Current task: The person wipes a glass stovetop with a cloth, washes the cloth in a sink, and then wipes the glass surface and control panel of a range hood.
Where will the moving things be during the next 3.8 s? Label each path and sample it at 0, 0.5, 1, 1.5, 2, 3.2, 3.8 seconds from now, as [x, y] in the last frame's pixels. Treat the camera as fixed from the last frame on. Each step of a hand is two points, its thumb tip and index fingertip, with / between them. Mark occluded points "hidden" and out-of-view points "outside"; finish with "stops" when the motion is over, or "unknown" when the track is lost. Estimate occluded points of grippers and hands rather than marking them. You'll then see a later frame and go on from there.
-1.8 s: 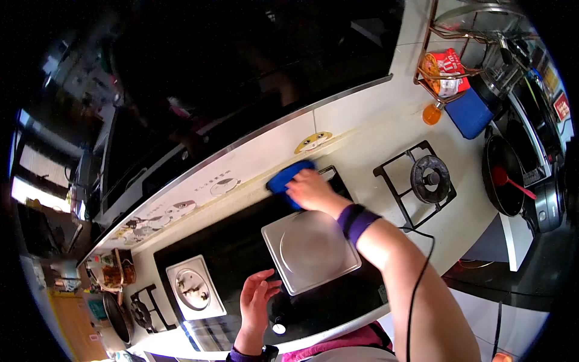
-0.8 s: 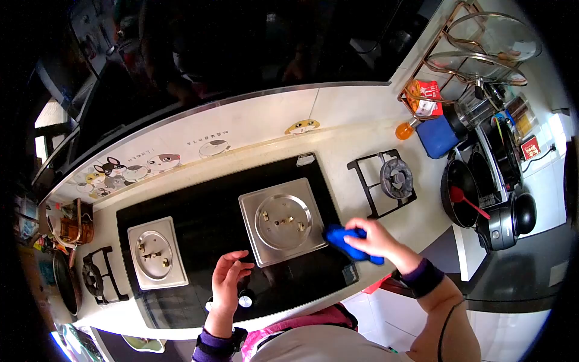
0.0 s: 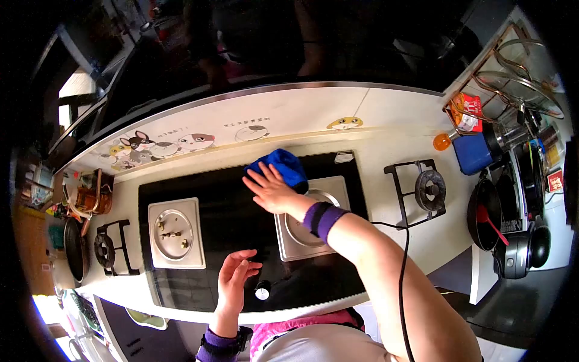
blue and gray cleaning cloth: [282, 168] [237, 188] [214, 251] [258, 211] [321, 251] [351, 253] [312, 192]
left hand: [245, 262]/[249, 254] [231, 267]/[228, 256] [216, 280]/[207, 267] [234, 277]/[227, 263] [250, 279]/[246, 265] [264, 281]/[264, 270] [269, 271]/[270, 261]
right hand: [256, 199]/[246, 178] [232, 210]/[225, 188] [223, 278]/[203, 258] [249, 233]/[250, 207] [322, 271]/[321, 247] [351, 269]/[347, 248] [324, 206]/[302, 204]

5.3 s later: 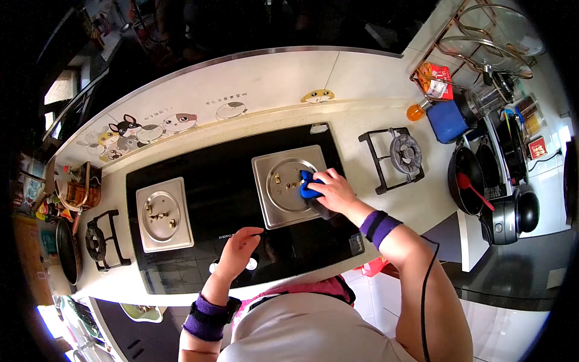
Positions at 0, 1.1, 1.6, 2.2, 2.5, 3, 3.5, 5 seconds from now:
blue and gray cleaning cloth: [311, 187] [313, 181] [261, 162] [331, 204] [318, 222] [344, 214] [266, 230] [268, 255]
left hand: [257, 238]/[260, 231] [248, 237]/[251, 230] [246, 232]/[251, 227] [253, 243]/[256, 235] [253, 248]/[257, 242] [241, 255]/[245, 248] [231, 255]/[236, 250] [216, 274]/[222, 268]
right hand: [319, 197]/[311, 186] [313, 168]/[312, 166] [264, 168]/[255, 166] [327, 216]/[324, 200] [313, 239]/[311, 222] [354, 214]/[355, 194] [266, 247]/[263, 226] [269, 269]/[265, 259]

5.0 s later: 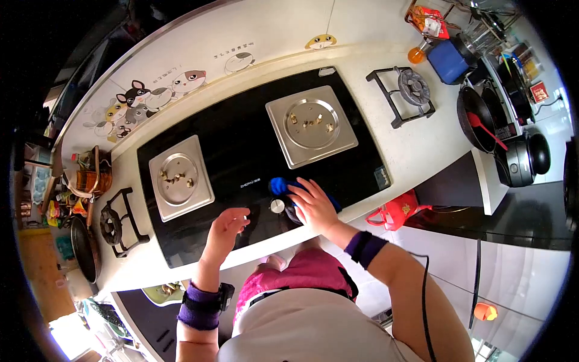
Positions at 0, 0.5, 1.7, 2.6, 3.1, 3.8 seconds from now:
blue and gray cleaning cloth: [295, 194] [259, 243] [237, 189] [291, 166] [225, 128] [197, 211]
left hand: [242, 218]/[247, 212] [223, 248]/[228, 242] [208, 255]/[215, 249] [206, 253]/[212, 246] [195, 250]/[201, 244] [170, 262]/[171, 254]
right hand: [297, 209]/[292, 198] [265, 253]/[257, 246] [236, 204]/[238, 187] [297, 185]/[298, 160] [227, 145]/[224, 126] [200, 231]/[199, 210]

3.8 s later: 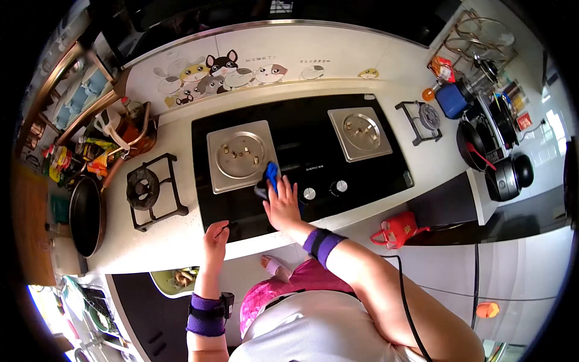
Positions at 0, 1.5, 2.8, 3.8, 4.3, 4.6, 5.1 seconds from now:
blue and gray cleaning cloth: [269, 181] [290, 151] [314, 208] [288, 148] [275, 134] [275, 159] [269, 193]
left hand: [226, 230]/[226, 224] [226, 237]/[228, 232] [245, 239]/[248, 233] [240, 235]/[242, 229] [233, 240]/[236, 236] [235, 236]/[238, 232] [221, 238]/[225, 233]
right hand: [265, 202]/[271, 181] [287, 164]/[290, 148] [309, 220]/[311, 205] [297, 156]/[294, 134] [277, 151]/[274, 131] [275, 180]/[273, 156] [279, 214]/[276, 185]

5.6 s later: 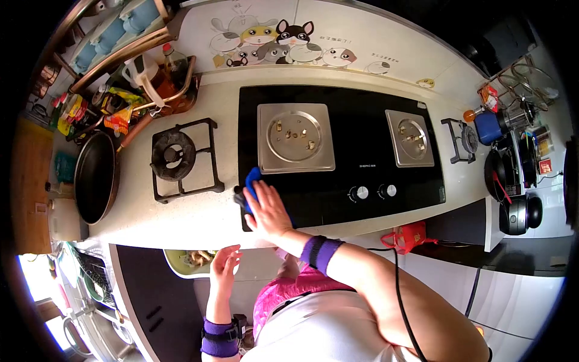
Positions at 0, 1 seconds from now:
blue and gray cleaning cloth: [252, 190] [313, 151]
left hand: [234, 253]/[237, 248] [257, 228]/[261, 222]
right hand: [250, 215]/[249, 188] [317, 173]/[311, 152]

